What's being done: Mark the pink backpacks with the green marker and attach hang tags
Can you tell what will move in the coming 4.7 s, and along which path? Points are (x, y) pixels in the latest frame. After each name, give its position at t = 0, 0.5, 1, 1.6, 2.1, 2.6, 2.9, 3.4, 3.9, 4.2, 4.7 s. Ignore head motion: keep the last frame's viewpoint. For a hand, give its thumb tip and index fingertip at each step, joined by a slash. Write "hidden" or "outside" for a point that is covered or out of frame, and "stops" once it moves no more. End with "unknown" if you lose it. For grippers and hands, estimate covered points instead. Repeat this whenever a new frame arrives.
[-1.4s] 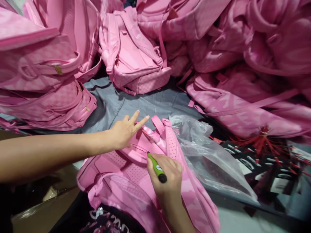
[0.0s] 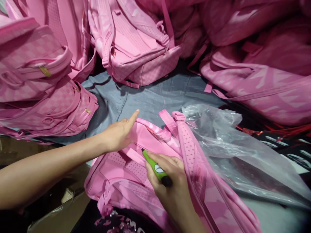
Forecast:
pink backpack: (163, 178) (160, 175) (155, 176) (143, 174) (160, 202) (150, 184) (139, 185) outside (133, 223) (133, 207) (135, 193)
green marker: (156, 168) (143, 160) (141, 159) (160, 172) (203, 180) (252, 189) (284, 196) outside (198, 193) (140, 162) (132, 158)
black hang tag: hidden hidden hidden hidden hidden hidden (236, 167) (175, 222) (154, 168) (127, 159) hidden
clear plastic bag: (238, 154) (238, 154) (238, 154) (238, 154) (231, 137) (232, 149) (234, 162) stops
left hand: (130, 138)/(136, 110) (129, 137)/(137, 111) (128, 137)/(136, 112) (128, 135)/(131, 112) (122, 146)/(125, 119) (121, 140)/(124, 116) (122, 139)/(124, 117) (145, 208)/(159, 213) (115, 171)/(115, 159) (104, 168)/(102, 156) (111, 160)/(102, 143)
right hand: (146, 164)/(144, 154) (140, 159)/(136, 151) (137, 157)/(134, 148) (159, 170)/(153, 163) (206, 142)/(201, 138) unknown

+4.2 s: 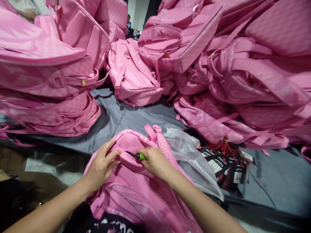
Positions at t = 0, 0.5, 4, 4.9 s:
pink backpack: (138, 184) (136, 178) hidden outside
green marker: (141, 157) (134, 155) (175, 159) (192, 134)
pink backpack: (134, 73) (134, 73) (134, 73) (145, 88)
clear plastic bag: (192, 155) (192, 155) (190, 154) (198, 137)
left hand: (116, 159)/(119, 148) (118, 156)/(112, 141) (126, 101)/(127, 88) (142, 92)/(149, 84)
right hand: (144, 158)/(137, 161) (134, 154)/(131, 155) (173, 155)/(174, 148) (187, 132)/(189, 130)

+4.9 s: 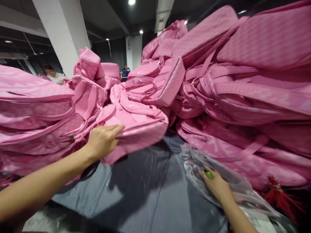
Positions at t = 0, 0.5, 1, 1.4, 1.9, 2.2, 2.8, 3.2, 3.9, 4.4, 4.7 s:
green marker: (208, 174) (195, 195) (153, 160) outside outside outside outside outside outside outside outside
pink backpack: (131, 126) outside (107, 218) outside outside outside outside outside outside outside outside
clear plastic bag: (219, 178) (208, 183) stops
left hand: (117, 137)/(123, 129) outside unknown
right hand: (199, 171)/(202, 167) (181, 187)/(181, 181) (146, 160)/(151, 162) (193, 230)/(195, 218) unknown

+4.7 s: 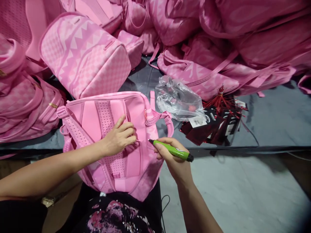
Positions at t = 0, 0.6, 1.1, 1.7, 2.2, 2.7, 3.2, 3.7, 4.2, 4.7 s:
green marker: (171, 150) (158, 145) (157, 144) (159, 145) (151, 145) (164, 166) (154, 168) (150, 180) (134, 164) (128, 155)
pink backpack: (114, 142) (109, 140) (109, 140) (108, 140) (116, 149) (115, 164) (131, 185) (136, 178) (129, 176) (120, 170)
left hand: (133, 136)/(132, 140) (134, 136)/(133, 138) (133, 135)/(132, 138) (133, 135)/(133, 138) (135, 134)/(134, 136) (134, 135)/(128, 126) (122, 145)/(118, 144) (129, 128)/(139, 105) (109, 143)/(112, 113) (106, 137)/(115, 116)
right hand: (154, 143)/(154, 141) (143, 138)/(145, 142) (143, 137)/(145, 142) (144, 137)/(146, 143) (141, 139)/(142, 143) (151, 156)/(150, 138) (139, 153)/(134, 146) (140, 169)/(133, 165) (123, 163)/(118, 150) (120, 146)/(112, 136)

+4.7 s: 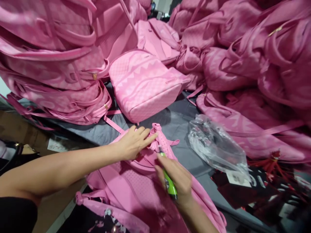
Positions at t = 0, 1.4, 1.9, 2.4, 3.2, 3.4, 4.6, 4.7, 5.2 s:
green marker: (168, 177) (159, 146) (161, 147) (158, 144) (158, 143) (147, 138) (171, 158) (172, 170) (142, 169)
pink backpack: (148, 188) (152, 180) (155, 183) (151, 182) (160, 190) (159, 189) (153, 179) stops
left hand: (141, 148)/(158, 134) (137, 144)/(146, 124) (136, 144)/(144, 122) (134, 143)/(142, 122) (127, 143)/(146, 123) (125, 142)/(143, 121) (125, 141)/(134, 119) stops
right hand: (157, 164)/(157, 152) (153, 154)/(157, 136) (155, 155)/(158, 136) (151, 154)/(156, 134) (150, 150)/(154, 134) (140, 145)/(142, 129) (159, 154)/(164, 143) (160, 165)/(159, 152) (138, 165)/(135, 156)

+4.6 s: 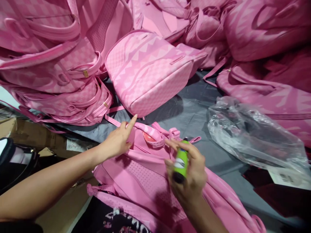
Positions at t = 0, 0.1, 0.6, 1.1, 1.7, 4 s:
green marker: (181, 162) (182, 179) (147, 174) (147, 169) (159, 172) hidden
pink backpack: (163, 184) (162, 184) (164, 182) (167, 188) (159, 184) (163, 174)
right hand: (165, 156)/(171, 142) (166, 172)/(165, 155) (142, 169)/(139, 159) (141, 163)/(139, 156) (155, 164)/(152, 161) (264, 162)/(257, 153)

